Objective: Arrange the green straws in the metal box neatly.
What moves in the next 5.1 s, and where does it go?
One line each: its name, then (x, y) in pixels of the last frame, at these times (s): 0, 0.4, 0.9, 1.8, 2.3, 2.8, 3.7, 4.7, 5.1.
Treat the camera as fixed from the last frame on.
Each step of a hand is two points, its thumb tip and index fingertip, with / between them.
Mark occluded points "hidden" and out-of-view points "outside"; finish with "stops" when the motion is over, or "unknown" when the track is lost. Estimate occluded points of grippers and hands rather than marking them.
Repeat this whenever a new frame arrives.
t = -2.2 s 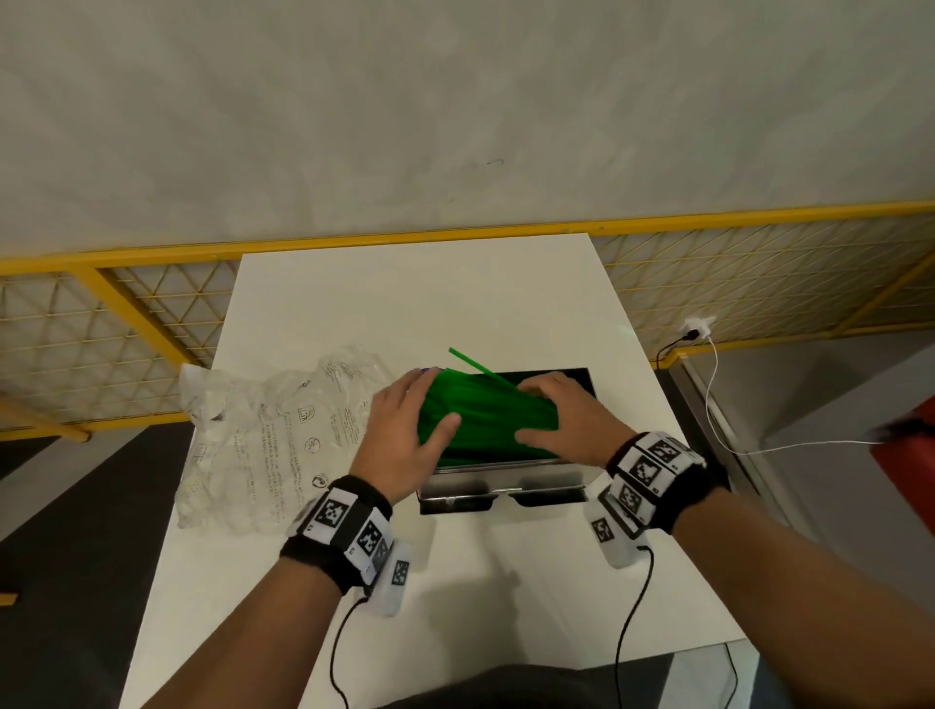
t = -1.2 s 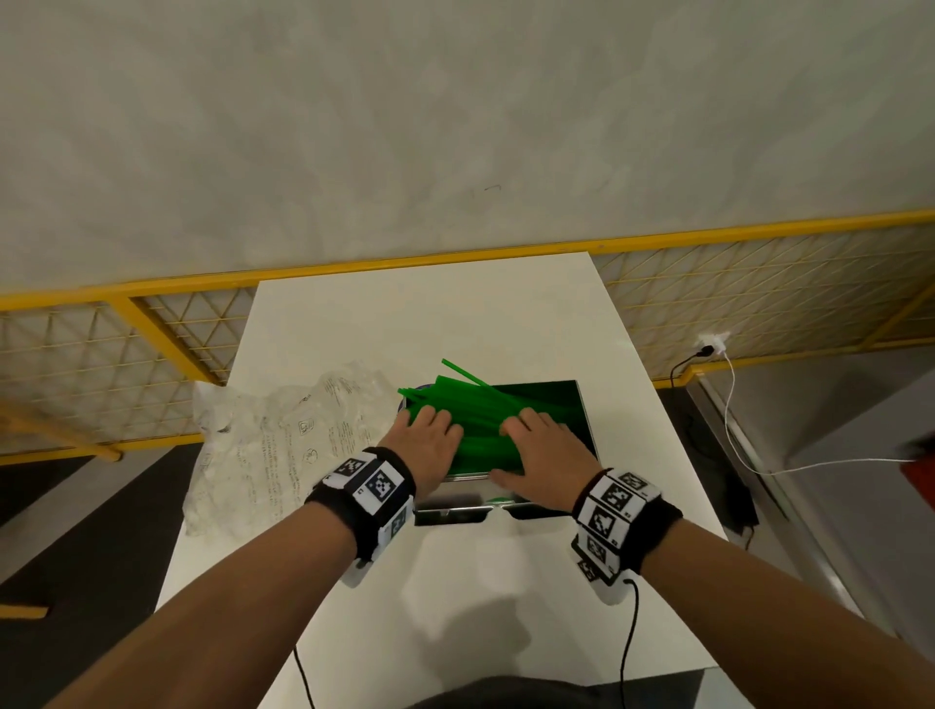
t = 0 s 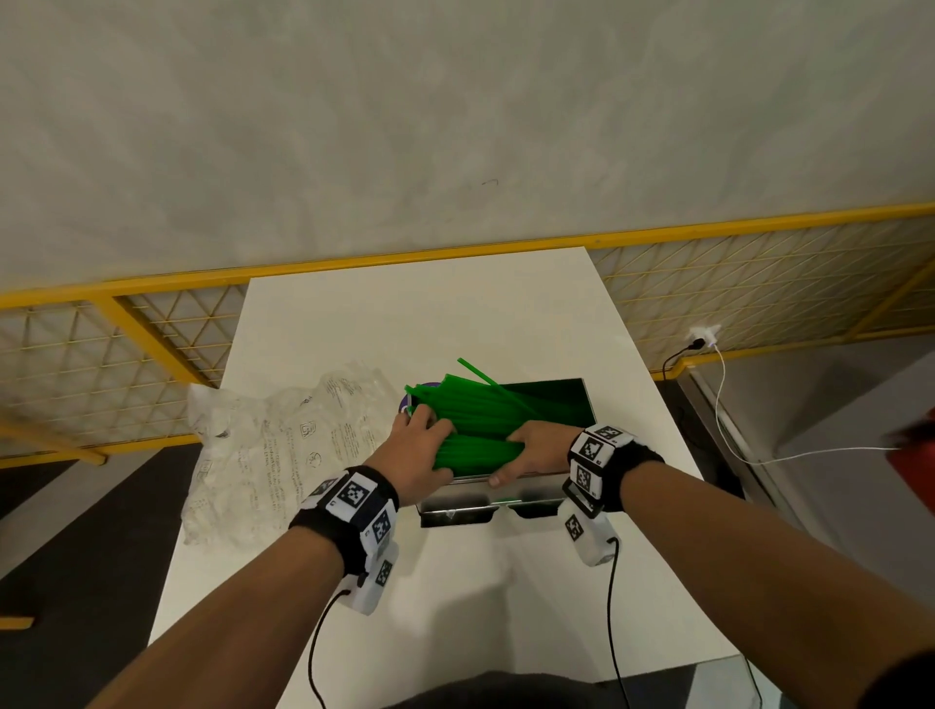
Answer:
left hand: (450, 468)/(451, 430) (446, 463)/(449, 421) (450, 472)/(433, 396) (460, 466)/(484, 412) (471, 459)/(476, 397) (444, 406)/(435, 371) (445, 458)/(468, 411) (447, 455)/(466, 408) (451, 466)/(469, 410)
right hand: (486, 484)/(496, 469) (488, 485)/(498, 445) (511, 455)/(494, 433) (521, 459)/(508, 428) (526, 431)/(502, 407) (509, 436)/(495, 387) (508, 469)/(497, 410) (527, 464)/(522, 431) (526, 465)/(516, 434)

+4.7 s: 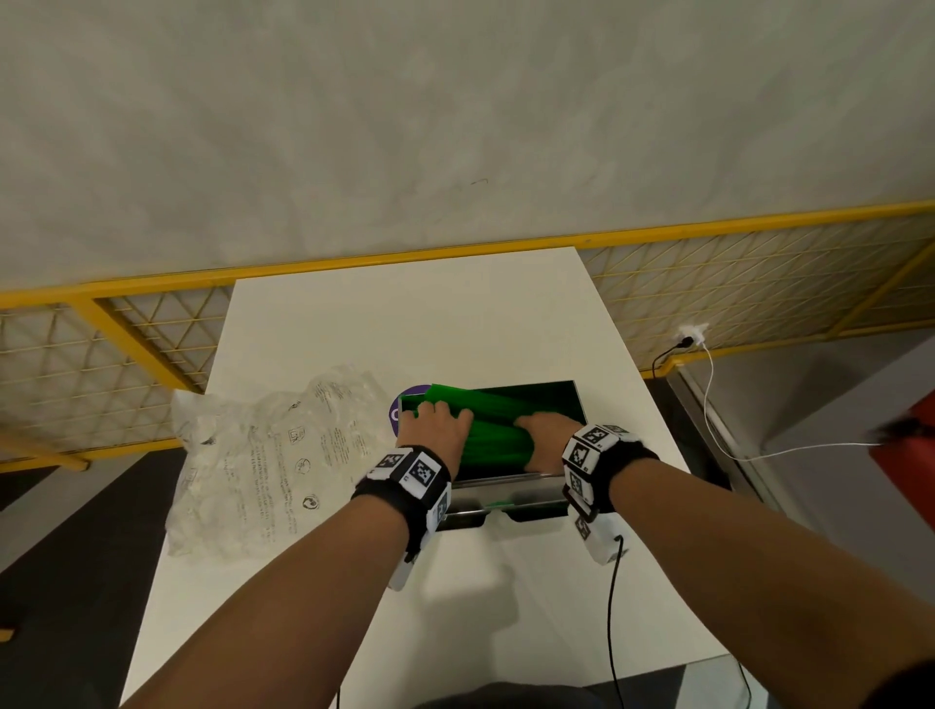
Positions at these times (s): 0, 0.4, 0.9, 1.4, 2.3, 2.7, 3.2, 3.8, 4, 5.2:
large bundle of green straws: (486, 431) (487, 430) (485, 432) (484, 431) (459, 433) (460, 430) (478, 428) (492, 430) (492, 430) (469, 430)
single green straw: hidden hidden hidden hidden hidden (559, 589) (559, 589) (583, 594) (563, 579) hidden
left hand: (438, 460)/(457, 412) (443, 471)/(460, 414) (437, 458)/(455, 407) (456, 471)/(462, 394) (380, 420)/(387, 402) (402, 404)/(423, 388) (403, 456)/(407, 433) (434, 462)/(426, 410) (422, 458)/(412, 419) (424, 452)/(421, 424)
right hand: (519, 468)/(514, 434) (518, 468)/(508, 437) (522, 462)/(513, 413) (528, 463)/(513, 417) (473, 463)/(463, 397) (482, 455)/(471, 399) (534, 443)/(533, 433) (590, 575)/(581, 568) (578, 564)/(574, 557) (498, 460)/(501, 403)

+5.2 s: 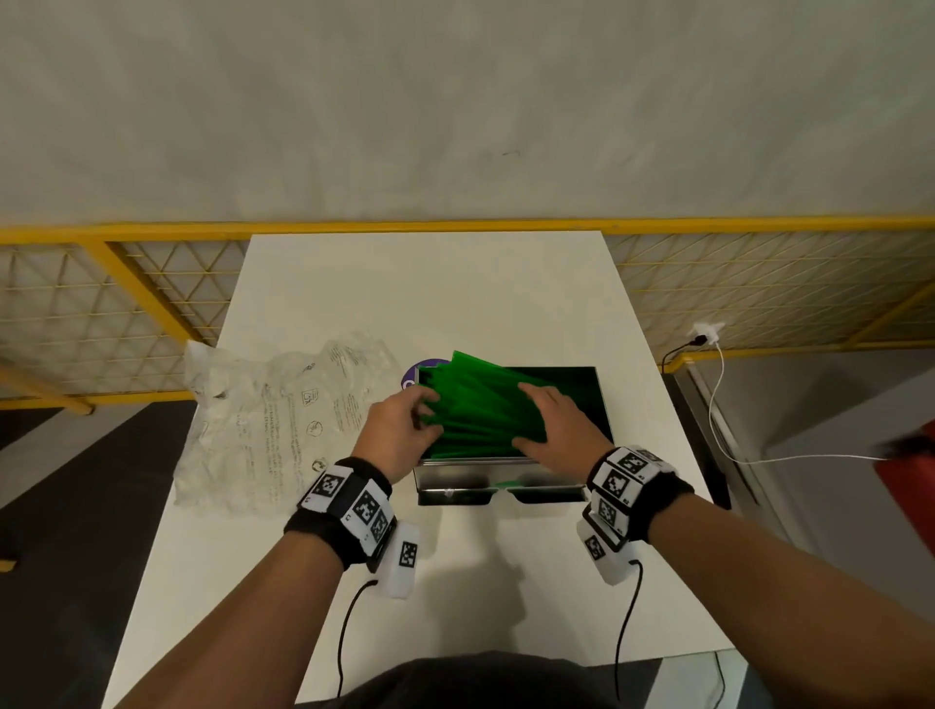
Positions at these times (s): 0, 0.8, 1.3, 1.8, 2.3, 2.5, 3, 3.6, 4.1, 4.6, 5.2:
large bundle of green straws: (486, 408) (479, 404) (475, 406) (505, 406) (486, 408) (487, 409) (487, 411) (482, 409) (484, 407) (483, 411) (508, 413)
small bunch of green straws: hidden hidden hidden hidden hidden hidden hidden (442, 405) (388, 395) (293, 330) hidden
left hand: (439, 426)/(438, 397) (417, 393)/(421, 392) (323, 210)/(328, 197) (491, 399)/(456, 347) (425, 404)/(422, 382) (424, 404)/(424, 396) (426, 408)/(426, 385) (405, 390)/(399, 387) (357, 362)/(351, 372) (206, 286)/(204, 297) (483, 383)/(476, 390)
right hand: (513, 441)/(519, 383) (503, 441)/(512, 383) (503, 441)/(518, 379) (524, 447)/(533, 374) (518, 450)/(522, 381) (516, 450)/(522, 382) (516, 449)/(523, 384) (515, 446)/(524, 383) (513, 449)/(523, 381) (516, 453)/(513, 380) (531, 420)/(536, 365)

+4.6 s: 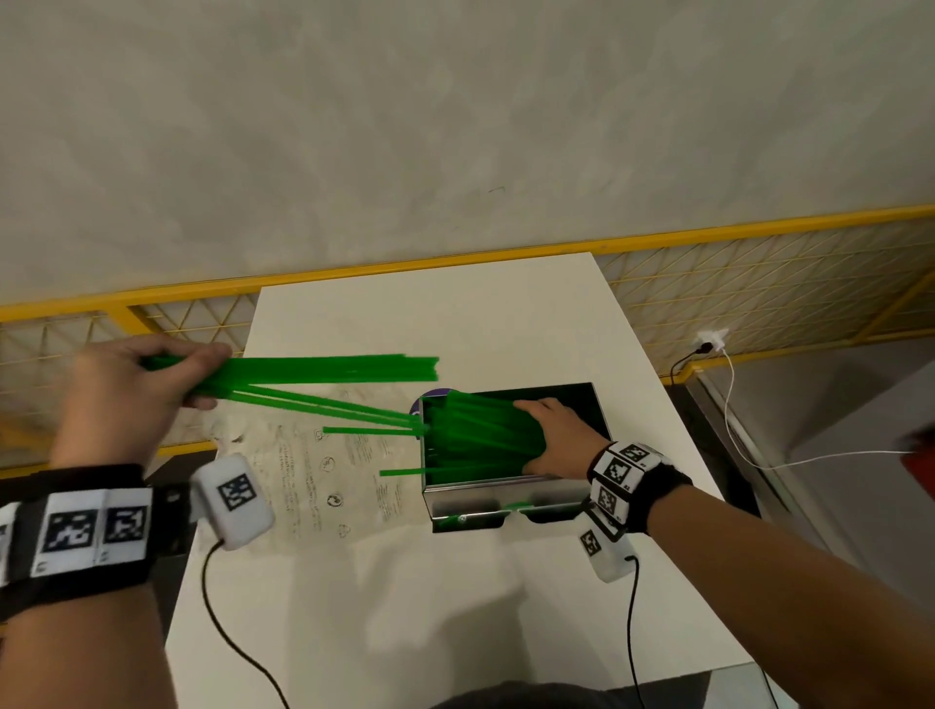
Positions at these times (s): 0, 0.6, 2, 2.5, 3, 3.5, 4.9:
large bundle of green straws: (486, 434) (508, 433) (474, 432) (475, 433) (495, 432) (477, 434) (500, 433)
single green straw: (387, 431) (387, 431) (397, 434) (319, 407) hidden hidden hidden
single green straw: (406, 472) (406, 472) (406, 472) (406, 472) (415, 462) (425, 452) hidden
left hand: (220, 339)/(219, 349) (482, 406)/(477, 414) (364, 415)/(365, 423) (249, 377)/(260, 375) (466, 412)/(456, 405) (397, 455)/(404, 456) (494, 470)/(482, 401)
right hand: (522, 472)/(514, 401) (532, 439)/(533, 385) (501, 459)/(475, 394) (499, 451)/(489, 400) (514, 463)/(526, 387) (501, 464)/(498, 398) (516, 465)/(514, 414)

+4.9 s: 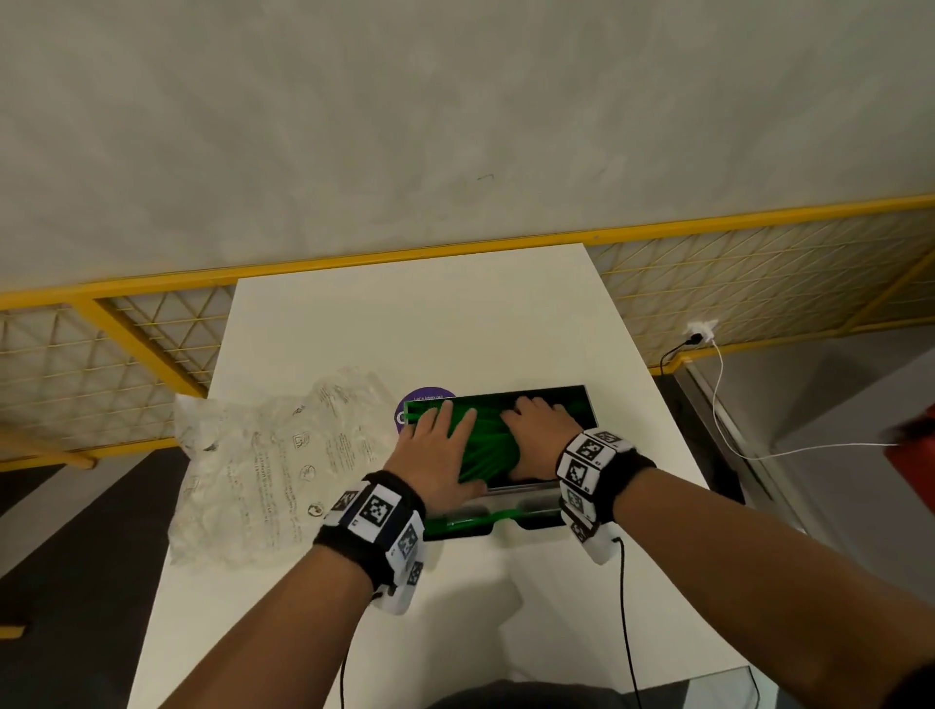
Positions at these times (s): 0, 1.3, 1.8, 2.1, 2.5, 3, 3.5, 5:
left hand: (483, 481)/(470, 407) (436, 444)/(385, 392) (464, 461)/(464, 399) (442, 481)/(469, 406) (446, 464)/(453, 421) (437, 474)/(456, 419) (450, 474)/(456, 421) (462, 481)/(464, 408)
right hand: (505, 472)/(504, 418) (521, 465)/(504, 399) (519, 477)/(509, 403) (521, 480)/(524, 431) (522, 466)/(518, 424) (545, 478)/(526, 427) (545, 464)/(528, 419) (538, 468)/(517, 403)

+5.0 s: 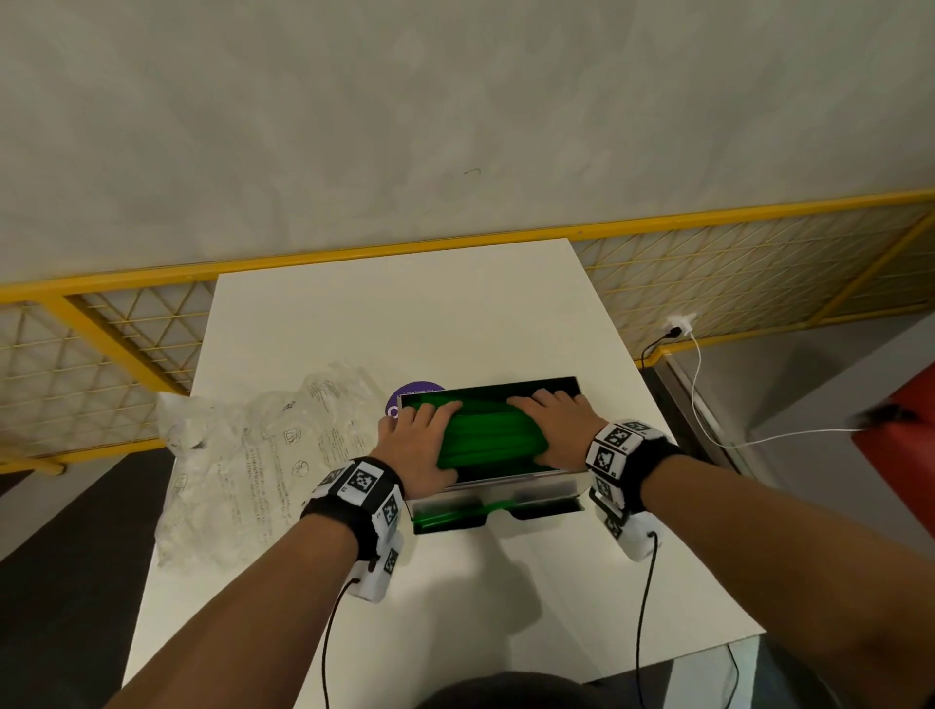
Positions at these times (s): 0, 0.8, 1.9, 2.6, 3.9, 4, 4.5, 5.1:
left hand: (457, 472)/(457, 400) (446, 448)/(446, 419) (458, 438)/(463, 402) (437, 461)/(448, 414) (438, 444)/(449, 404) (439, 446)/(451, 404) (443, 450)/(454, 399) (459, 427)/(462, 388)
right hand: (531, 458)/(509, 395) (515, 441)/(493, 418) (501, 445)/(496, 405) (522, 465)/(510, 428) (535, 448)/(525, 408) (535, 448)/(522, 406) (537, 445)/(515, 405) (515, 458)/(495, 413)

